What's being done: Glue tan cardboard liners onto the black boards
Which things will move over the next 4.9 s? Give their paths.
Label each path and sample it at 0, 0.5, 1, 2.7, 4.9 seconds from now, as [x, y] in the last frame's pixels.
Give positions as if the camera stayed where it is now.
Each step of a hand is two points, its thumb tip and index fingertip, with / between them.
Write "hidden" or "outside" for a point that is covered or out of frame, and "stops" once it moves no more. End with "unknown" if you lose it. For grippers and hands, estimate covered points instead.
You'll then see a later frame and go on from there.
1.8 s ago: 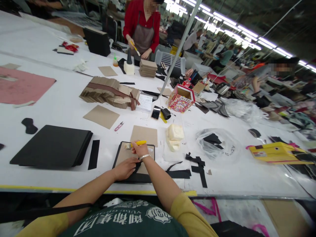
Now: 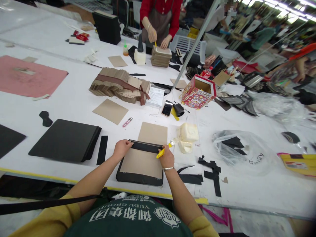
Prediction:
yellow-handled glue brush: [164, 150] [164, 151] [153, 152] [153, 172] [192, 155]
black board: [65, 140] [65, 140] [65, 140] [120, 154] [141, 162]
left hand: [133, 143]/[129, 147] [132, 143]/[129, 147] [143, 157]/[146, 147] [98, 162]/[102, 159] [149, 181]/[155, 174]
right hand: [160, 150]/[162, 148] [160, 150]/[162, 148] [151, 155]/[150, 151] [146, 170]/[150, 166] [189, 150]/[184, 149]

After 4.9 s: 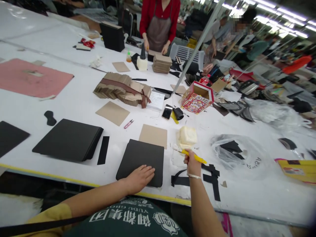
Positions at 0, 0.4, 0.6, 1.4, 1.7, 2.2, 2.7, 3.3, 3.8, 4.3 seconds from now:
yellow-handled glue brush: [191, 155] [134, 164] [133, 165] [170, 153] [167, 177] [181, 155] [166, 137] [166, 138] [166, 137] [168, 135]
tan cardboard liner: [154, 136] [154, 136] [154, 136] [154, 136] [154, 136] [154, 136] [153, 136] [158, 133] [159, 134] [159, 130]
left hand: [149, 181]/[155, 174] [146, 191]/[153, 180] [146, 194]/[153, 181] unknown
right hand: [188, 151]/[184, 151] [131, 165]/[129, 164] [130, 166]/[128, 165] [169, 151]/[167, 152] [165, 174]/[163, 175] [177, 152]/[175, 148] [166, 140]/[164, 137] [166, 141]/[164, 138] [161, 138]/[164, 136] [165, 137]/[167, 135]

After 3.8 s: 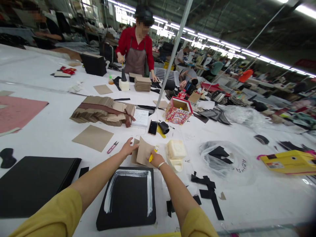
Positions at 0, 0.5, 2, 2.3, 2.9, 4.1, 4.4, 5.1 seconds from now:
yellow-handled glue brush: [153, 155] [155, 153] [164, 168] [160, 201] [154, 195] [154, 189] [154, 189] [142, 180]
tan cardboard liner: [145, 153] [144, 149] [135, 161] [128, 195] [127, 188] stops
left hand: [139, 144]/[135, 139] [137, 145]/[138, 147] [116, 161]/[117, 159] [109, 191]/[104, 196] [109, 184]/[106, 188] [107, 179]/[106, 176] [108, 181]/[106, 179] [125, 189]/[128, 177]
right hand: [148, 158]/[151, 155] [151, 156]/[153, 153] [159, 165]/[161, 164] [153, 197]/[155, 196] [150, 191]/[152, 191] [150, 190]/[151, 188] [150, 191]/[151, 189] [138, 186]/[138, 181]

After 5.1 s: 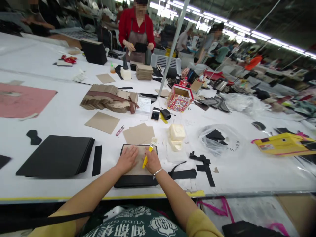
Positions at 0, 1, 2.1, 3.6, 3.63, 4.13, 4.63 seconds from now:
yellow-handled glue brush: [149, 153] [157, 148] [177, 176] [158, 145] [158, 145] [158, 145] [161, 144]
black fabric strip: [182, 174] [182, 174] [185, 175] [139, 149] stops
left hand: [136, 160]/[137, 151] [135, 173]/[140, 169] [143, 173]/[143, 165] [124, 148]/[123, 152] [124, 148]/[123, 152] [126, 147]/[123, 152] [125, 146]/[122, 149]
right hand: [146, 158]/[145, 154] [154, 146]/[153, 148] [173, 176]/[174, 174] [154, 147]/[155, 144] [154, 147]/[155, 143] [154, 147]/[155, 143] [155, 145]/[157, 142]

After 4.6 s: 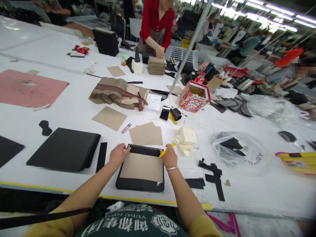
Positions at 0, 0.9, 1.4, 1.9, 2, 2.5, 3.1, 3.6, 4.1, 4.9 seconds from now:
yellow-handled glue brush: [168, 149] [170, 164] [169, 172] [165, 175] [166, 174] [172, 171] [149, 153] [130, 166] [143, 149] [168, 196]
black board: [63, 149] [65, 149] [96, 157] [131, 167] [133, 167] [140, 168] stops
left hand: [129, 148]/[126, 150] [67, 150]/[43, 145] unknown
right hand: [161, 150]/[164, 147] [164, 164]/[166, 159] [163, 170]/[165, 164] [155, 174]/[160, 169] [157, 174]/[162, 169] [166, 170]/[169, 167] [148, 153]/[146, 153] [129, 167]/[127, 167] [144, 148]/[143, 149] [167, 193]/[164, 193]

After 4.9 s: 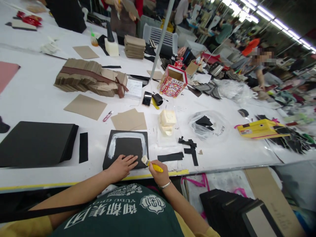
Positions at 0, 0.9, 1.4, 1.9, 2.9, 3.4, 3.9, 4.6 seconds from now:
yellow-handled glue brush: [152, 165] [152, 136] [161, 140] [164, 137] [152, 146] [150, 145] stops
tan cardboard liner: [126, 120] [126, 120] [128, 120] [127, 127] [126, 146] stops
left hand: [129, 173]/[138, 164] [118, 122]/[111, 122] [118, 122]/[116, 118] unknown
right hand: [151, 163]/[149, 164] [150, 134]/[149, 134] [158, 136]/[157, 132] [160, 133]/[159, 132] [147, 144]/[148, 146] [146, 144]/[147, 144] stops

